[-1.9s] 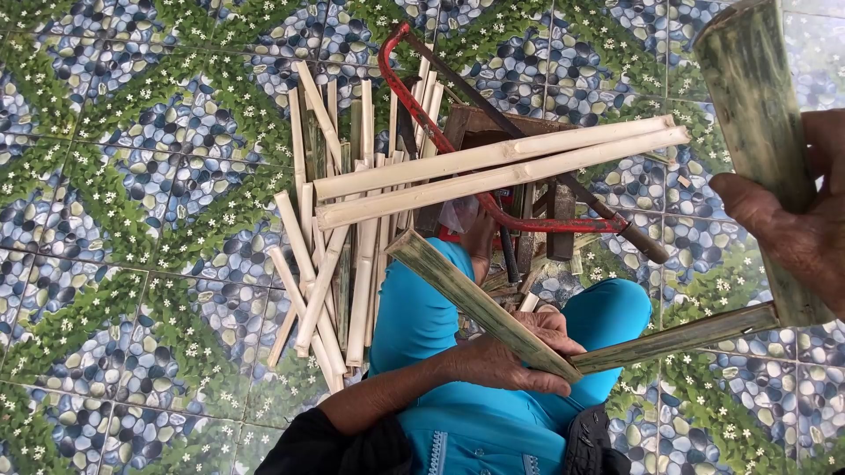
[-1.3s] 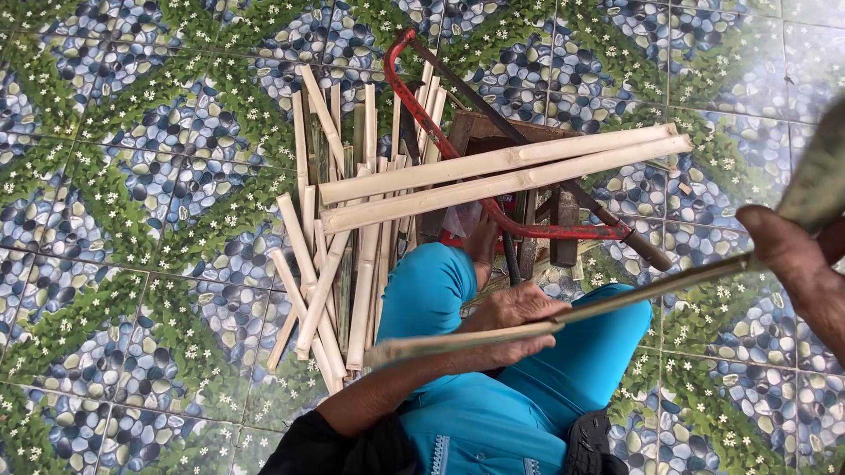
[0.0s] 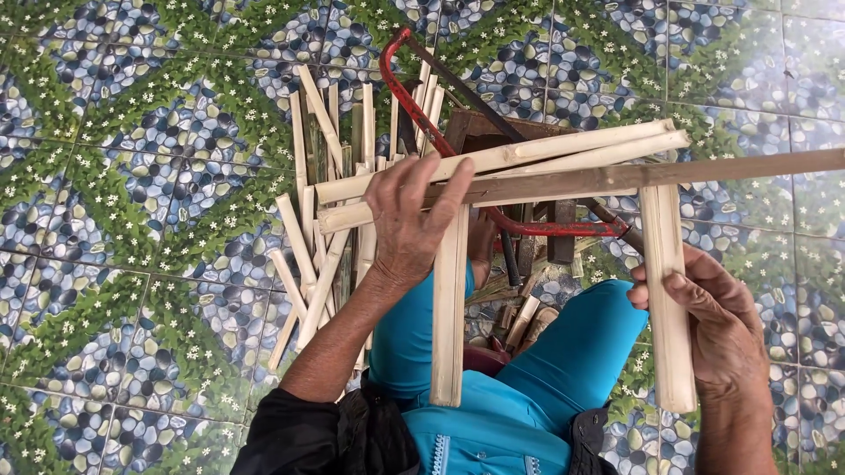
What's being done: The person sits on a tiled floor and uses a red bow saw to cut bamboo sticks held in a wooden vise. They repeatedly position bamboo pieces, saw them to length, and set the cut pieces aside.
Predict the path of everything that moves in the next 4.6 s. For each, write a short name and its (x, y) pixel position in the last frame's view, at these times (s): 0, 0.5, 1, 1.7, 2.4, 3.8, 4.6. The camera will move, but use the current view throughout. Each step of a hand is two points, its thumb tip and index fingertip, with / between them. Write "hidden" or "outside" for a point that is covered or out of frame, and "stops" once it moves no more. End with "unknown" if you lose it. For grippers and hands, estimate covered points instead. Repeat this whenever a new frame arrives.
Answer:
bamboo frame with two crosspieces: (614, 178) (607, 172) (621, 183) (613, 179) (609, 196) (571, 189) (592, 145)
left hand: (460, 172)/(465, 166) (447, 214)/(465, 203) (464, 231)/(473, 206) (457, 220)/(464, 197) (464, 200)/(468, 194) (438, 201)/(444, 196) (443, 196)/(453, 163)
right hand: (669, 281)/(654, 254) (659, 277)/(649, 247) (660, 288)/(656, 261) (639, 280)/(640, 254) (626, 292)/(632, 265) (598, 277)/(597, 255) (637, 250)/(635, 215)

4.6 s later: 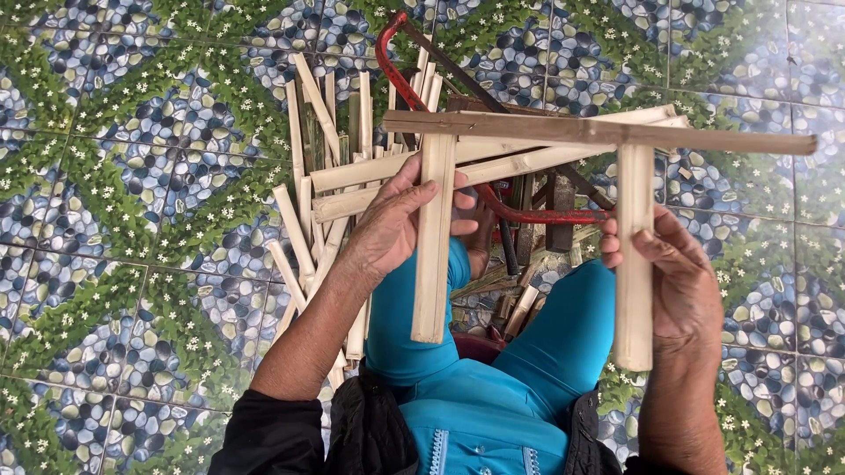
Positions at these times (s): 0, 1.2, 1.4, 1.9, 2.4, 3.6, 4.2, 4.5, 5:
bamboo frame with two crosspieces: (588, 132) (471, 212) (471, 210) (503, 180) (609, 139) (589, 210) (539, 207) (529, 203) (532, 220)
left hand: (437, 186)/(448, 152) (341, 210)/(357, 234) (346, 210)/(357, 236) (374, 187)/(386, 209) (420, 166)/(432, 176) (588, 67)/(596, 72) (562, 71)/(572, 80) (555, 69)/(562, 77) (561, 97)/(569, 101)
right hand: (633, 239)/(632, 204) (505, 285)/(500, 259) (512, 280)/(504, 258) (536, 260)/(548, 227) (628, 236)/(666, 207) (654, 234)/(652, 237) (600, 232)/(592, 224) (607, 232)/(583, 223) (590, 261)/(585, 248)

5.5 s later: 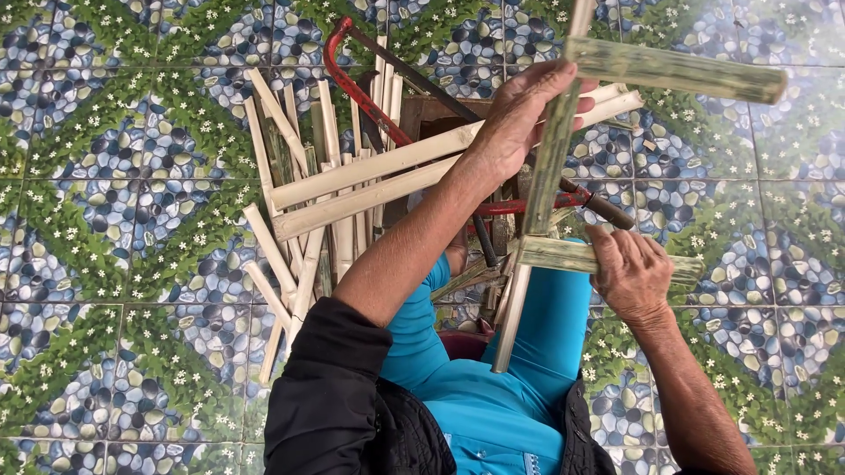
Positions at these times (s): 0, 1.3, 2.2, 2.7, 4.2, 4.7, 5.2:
bamboo frame with two crosspieces: (544, 198) (664, 243) (554, 269) (524, 258) (510, 239) (514, 220) (548, 227)
long green-backed bamboo strip: (449, 170) (459, 161) (460, 159) (462, 158) (462, 150) stops
left hand: (569, 72)/(578, 66) (469, 169)/(487, 137) (470, 171)/(487, 135) (469, 174)/(482, 135) (468, 171)/(475, 128) stops
right hand: (598, 236)/(591, 225) (690, 299)/(686, 294) (583, 320)/(592, 319) (551, 299)/(554, 291) (494, 238)/(504, 226) (512, 249)/(518, 245) (548, 239)/(547, 232)

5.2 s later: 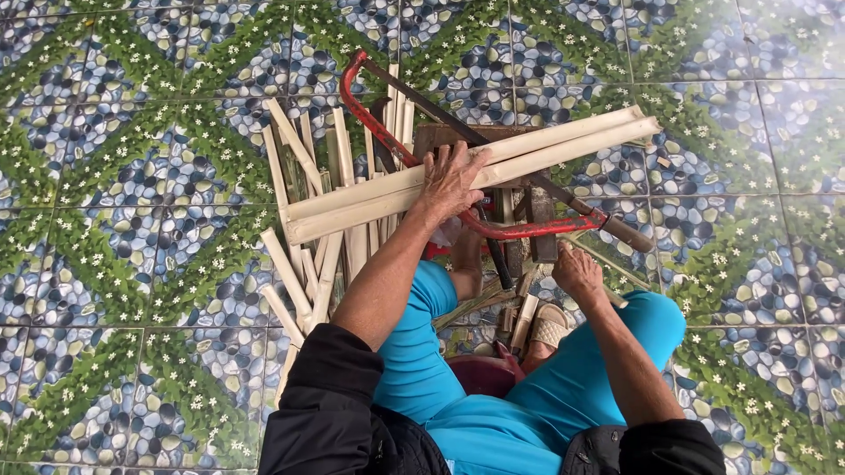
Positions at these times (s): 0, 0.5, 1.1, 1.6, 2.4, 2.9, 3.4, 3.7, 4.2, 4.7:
bamboo frame with two crosspieces: (561, 251) (569, 276) (519, 293) (513, 293) (503, 291) stops
red bow saw: (473, 185) (473, 185) (473, 185) (473, 185) (473, 185) (473, 185) (464, 184) (464, 184) (466, 176) (637, 131)
long pale bamboo strip: (463, 160) (463, 160) (461, 159) (461, 160) (457, 159) (459, 161) (457, 164) (458, 163) (433, 129) (377, 127)
long green-backed bamboo strip: (474, 179) (472, 178) (471, 178) (470, 179) (468, 180) (469, 179) (465, 177) (465, 176) (443, 142) (384, 142)
left hand: (477, 198)/(485, 157) (479, 196)/(486, 155) (475, 197)/(483, 154) (473, 197)/(482, 154) (473, 198)/(479, 152) (468, 192)/(475, 142) (462, 191)/(478, 141) (457, 192)/(472, 151) (408, 162)/(413, 125) (346, 169)/(341, 134)
right hand: (562, 263)/(561, 255) (575, 279)/(573, 276) (528, 292)/(515, 289) (535, 294)/(529, 285) (524, 283)/(522, 275) (554, 280)/(546, 274) (578, 241)/(573, 211) (566, 234)/(568, 196) (571, 236)/(575, 210) (658, 281)/(675, 266)

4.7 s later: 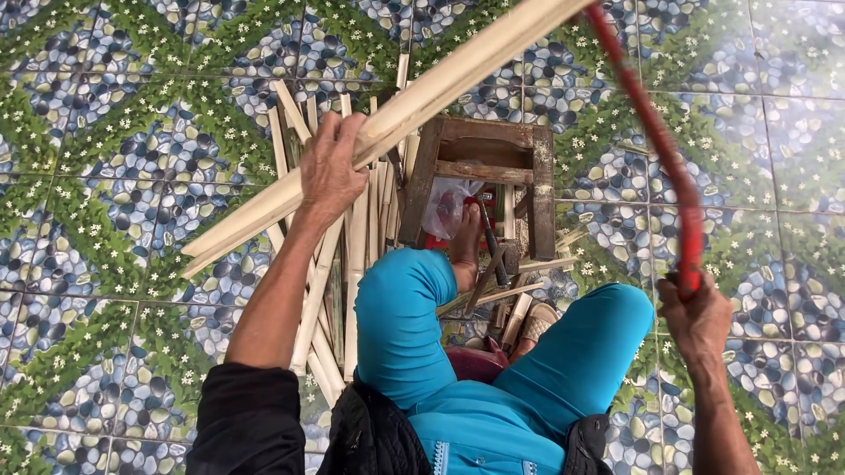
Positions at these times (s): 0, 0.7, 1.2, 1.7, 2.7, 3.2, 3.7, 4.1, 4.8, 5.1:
red bow saw: (654, 139) (749, 183) (736, 188) (798, 212) (755, 193) (730, 185) (704, 188) (696, 199) (690, 206) (681, 204)
long pale bamboo strip: (396, 116) (456, 159) (453, 156) (461, 154) stops
long green-backed bamboo strip: (401, 132) (459, 172) (457, 172) (433, 201) (267, 391) (321, 311) (384, 255) (407, 233) (475, 223) (477, 227)
left hand: (361, 157)/(359, 121) (433, 172)/(466, 145) (436, 181)/(468, 162) (414, 208)/(418, 210) (277, 393)/(263, 391) (321, 315)/(314, 310) (382, 260)/(382, 252) (431, 233)/(432, 216) (467, 217)/(479, 214) (466, 231)/(478, 204)
right hand: (662, 288)/(680, 275) (675, 343)/(700, 330) (655, 340)/(676, 325) (689, 346)/(713, 336) (658, 318)/(678, 316) (640, 315)/(658, 311) (629, 319)/(649, 314) (627, 319)/(643, 311) (625, 326)/(639, 318) (621, 323)/(634, 316)

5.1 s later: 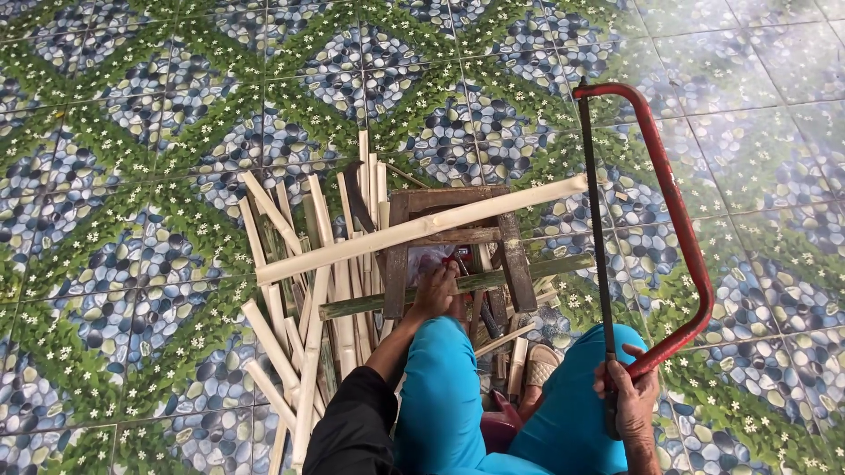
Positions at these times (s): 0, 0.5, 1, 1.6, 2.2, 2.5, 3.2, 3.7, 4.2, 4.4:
red bow saw: (639, 237) (650, 233) (649, 230) (669, 224) (678, 230) (673, 235) (663, 218) (664, 221) (679, 219) (673, 219)
left hand: (448, 288)/(455, 261) (427, 286)/(426, 281) (439, 301)/(437, 284) (437, 305)/(447, 301) (483, 288)/(482, 265) (480, 291)/(483, 287) (488, 230)/(494, 207) (475, 216)/(482, 201) (470, 220)/(479, 206) (474, 231)/(484, 214)
right hand: (614, 360)/(625, 349) (616, 361)/(627, 350) (615, 362)/(627, 350) (619, 362)/(631, 355) (623, 367)/(633, 359) (621, 369)/(633, 360) (609, 366)/(629, 359) (616, 371)/(636, 362) (625, 376)/(645, 368) (621, 376)/(641, 368)

